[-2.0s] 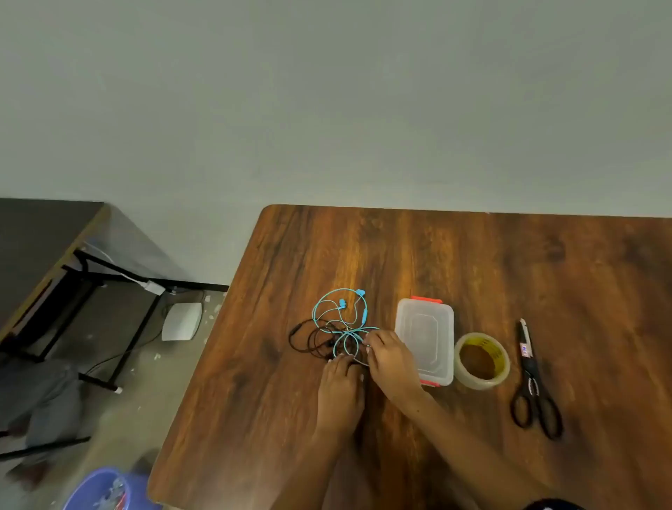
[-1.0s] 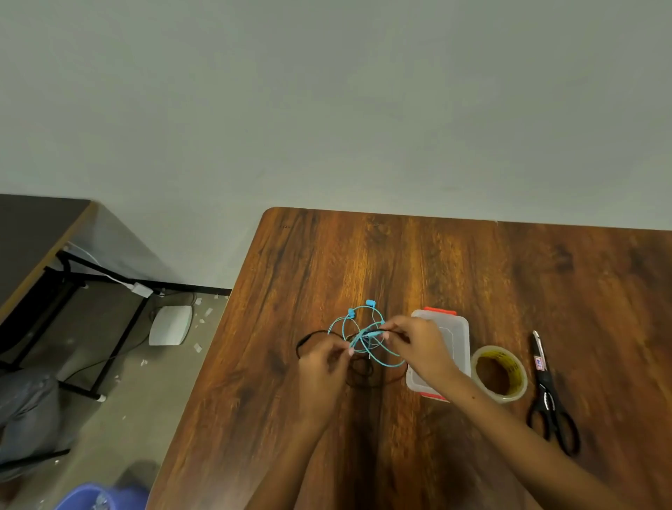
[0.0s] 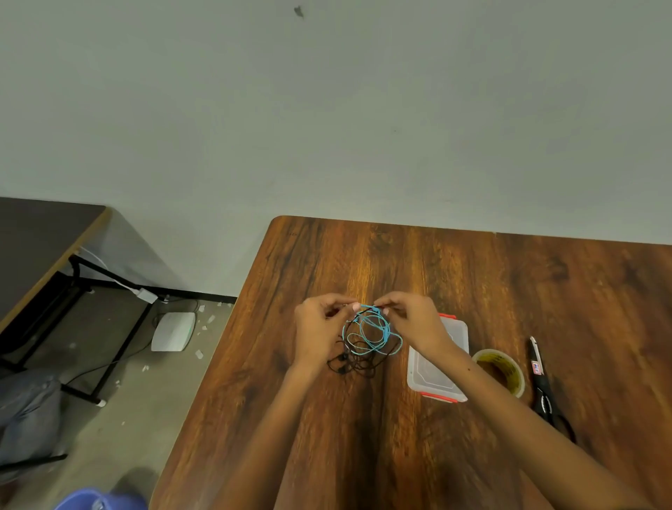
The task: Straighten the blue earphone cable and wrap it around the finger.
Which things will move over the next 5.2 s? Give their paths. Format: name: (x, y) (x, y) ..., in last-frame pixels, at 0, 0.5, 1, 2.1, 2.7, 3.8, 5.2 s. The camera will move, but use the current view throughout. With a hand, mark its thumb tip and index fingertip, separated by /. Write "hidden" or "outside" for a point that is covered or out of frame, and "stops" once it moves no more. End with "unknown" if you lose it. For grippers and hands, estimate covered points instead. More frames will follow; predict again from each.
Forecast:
blue earphones: (370, 327) (365, 327) (363, 335) (372, 336) (368, 323) (352, 322) (354, 332)
black earphones: (356, 359) (349, 362) (353, 361) (353, 357) (357, 353) (344, 351) (343, 345)
left hand: (358, 305)/(358, 301) (363, 316)/(354, 289) (357, 292)/(366, 298) (352, 316)/(356, 312) (326, 327)/(317, 296) (353, 291)/(360, 284) (336, 252)/(348, 252)
right hand: (388, 308)/(375, 302) (366, 291)/(360, 288) (371, 317)/(360, 299) (374, 326)/(378, 315) (389, 260)/(382, 258) (416, 281)/(402, 271) (365, 322)/(371, 309)

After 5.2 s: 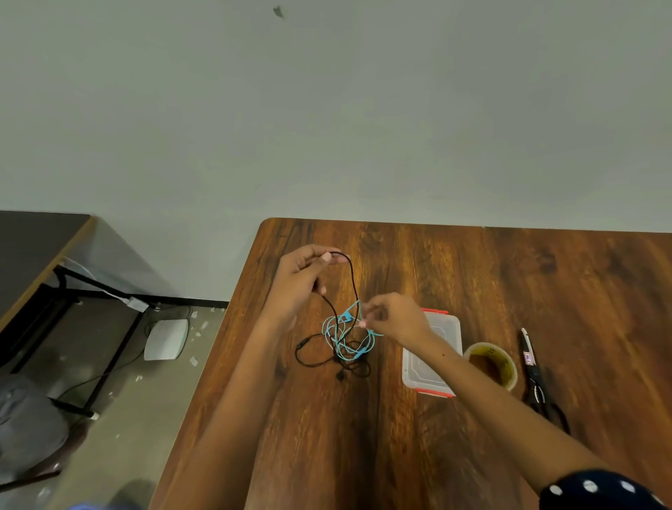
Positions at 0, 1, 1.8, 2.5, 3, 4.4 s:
blue earphones: (348, 332) (360, 329) (360, 333) (359, 335) (353, 326) (330, 326)
black earphones: (337, 346) (336, 348) (349, 360) (348, 359) (352, 354) (347, 360)
left hand: (326, 254)/(338, 253) (285, 303)/(292, 298) (357, 287)/(368, 286) (368, 312)/(362, 297) (339, 284)/(337, 287) (310, 326)/(308, 330)
right hand: (358, 322)/(363, 309) (420, 275)/(412, 277) (365, 302)/(361, 314) (371, 287)/(369, 288) (391, 294)/(381, 287) (338, 343)/(351, 328)

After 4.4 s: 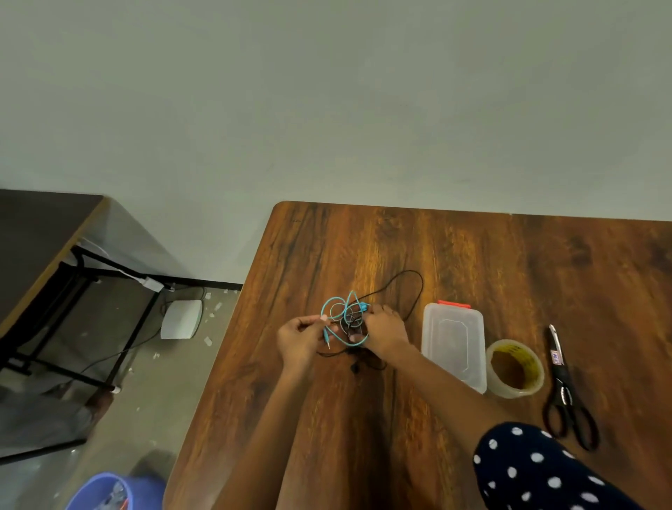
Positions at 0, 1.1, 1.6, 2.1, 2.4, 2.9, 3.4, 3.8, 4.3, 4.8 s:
blue earphones: (345, 318) (368, 309) (362, 308) (353, 314) (358, 312) (362, 317) (354, 312) (363, 307) (372, 296) (376, 296)
left hand: (326, 319)/(324, 321) (360, 296)/(366, 299) (346, 278)/(353, 301) (331, 270)/(309, 304) (333, 283)/(332, 285) (380, 267)/(365, 301) (323, 255)/(327, 281) (360, 267)/(334, 287) (392, 281)/(381, 282) (363, 284)/(357, 283)
right hand: (353, 334)/(367, 318) (389, 322)/(368, 307) (388, 296)/(389, 290) (399, 265)/(398, 270) (398, 264)/(399, 266) (380, 271)/(371, 268) (404, 286)/(407, 287) (388, 256)/(396, 263) (380, 240)/(392, 251) (402, 234)/(400, 239)

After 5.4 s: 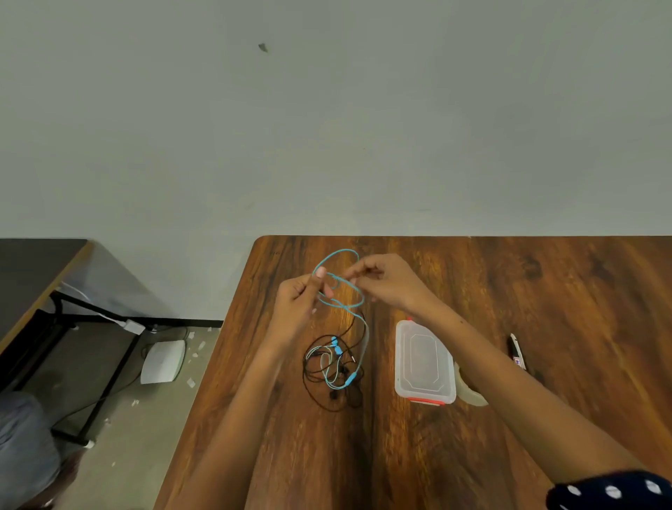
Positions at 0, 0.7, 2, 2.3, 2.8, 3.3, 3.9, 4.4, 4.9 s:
blue earphones: (341, 312) (336, 315) (329, 307) (321, 285) (314, 272) (315, 272) (324, 307) (347, 349) (408, 453)
left hand: (321, 267)/(332, 296) (306, 272)/(318, 290) (334, 302)/(327, 320) (319, 268)/(327, 284) (306, 253)/(316, 269) (306, 255)/(317, 266) (332, 304)/(335, 307) (356, 336)/(356, 350) (389, 453)/(397, 429)
right hand: (350, 278)/(342, 276) (358, 309)/(363, 311) (330, 270)/(326, 277) (360, 265)/(354, 257) (354, 316)/(352, 324) (317, 325)/(322, 318) (320, 266)/(314, 271) (364, 311)/(350, 313) (441, 431)/(433, 436)

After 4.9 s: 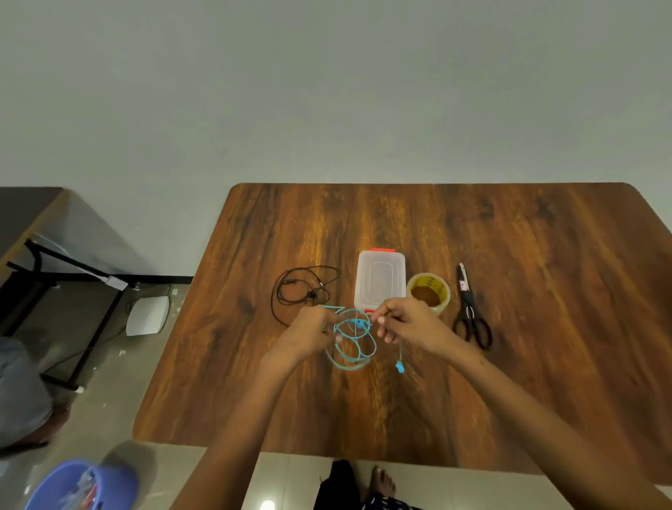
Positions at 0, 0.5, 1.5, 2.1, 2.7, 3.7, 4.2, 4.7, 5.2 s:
blue earphones: (354, 336) (356, 364) (379, 352) (374, 357) (386, 337) (393, 356) (390, 351) (390, 362) (382, 346)
left hand: (339, 338)/(347, 322) (349, 321)/(347, 316) (306, 314)/(308, 312) (341, 308)/(345, 295) (335, 320)/(335, 286) (367, 326)/(372, 300) (308, 320)/(316, 306) (320, 326)/(333, 293) (318, 319)/(325, 303)
right hand: (381, 318)/(375, 322) (350, 338)/(348, 322) (388, 312)/(388, 312) (361, 309)/(359, 307) (380, 306)/(380, 306) (365, 316)/(363, 318) (399, 321)/(397, 318) (377, 313)/(378, 314) (397, 317)/(394, 316)

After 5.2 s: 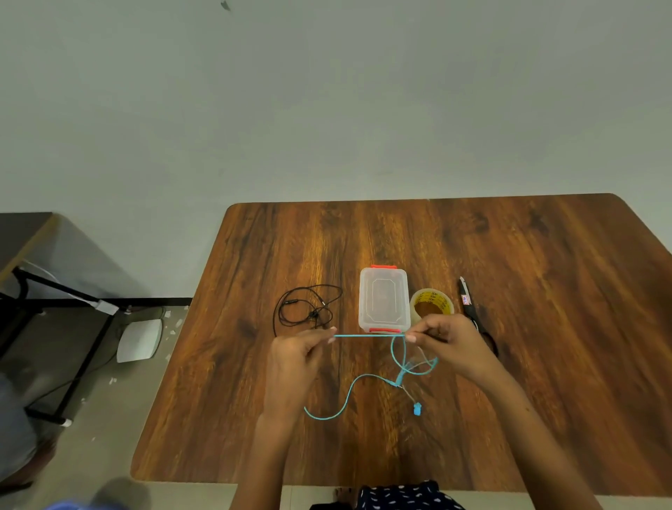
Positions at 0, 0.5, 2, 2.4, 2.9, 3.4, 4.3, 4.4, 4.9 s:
blue earphones: (395, 368) (402, 389) (360, 358) (372, 373) (374, 357) (363, 372) (356, 367) (362, 377) (351, 369)
left hand: (327, 342)/(334, 326) (378, 343)/(385, 324) (319, 340)/(329, 318) (380, 341)/(385, 327) (344, 325)/(353, 318) (363, 332)/(371, 324) (330, 334)/(332, 307) (368, 344)/(372, 318) (328, 327)/(336, 323)
right hand: (408, 337)/(405, 336) (377, 337)/(375, 340) (403, 335)/(403, 335) (378, 336)/(378, 336) (410, 340)/(409, 334) (360, 347)/(356, 331) (388, 336)/(385, 336) (378, 337)/(375, 337) (421, 333)/(419, 330)

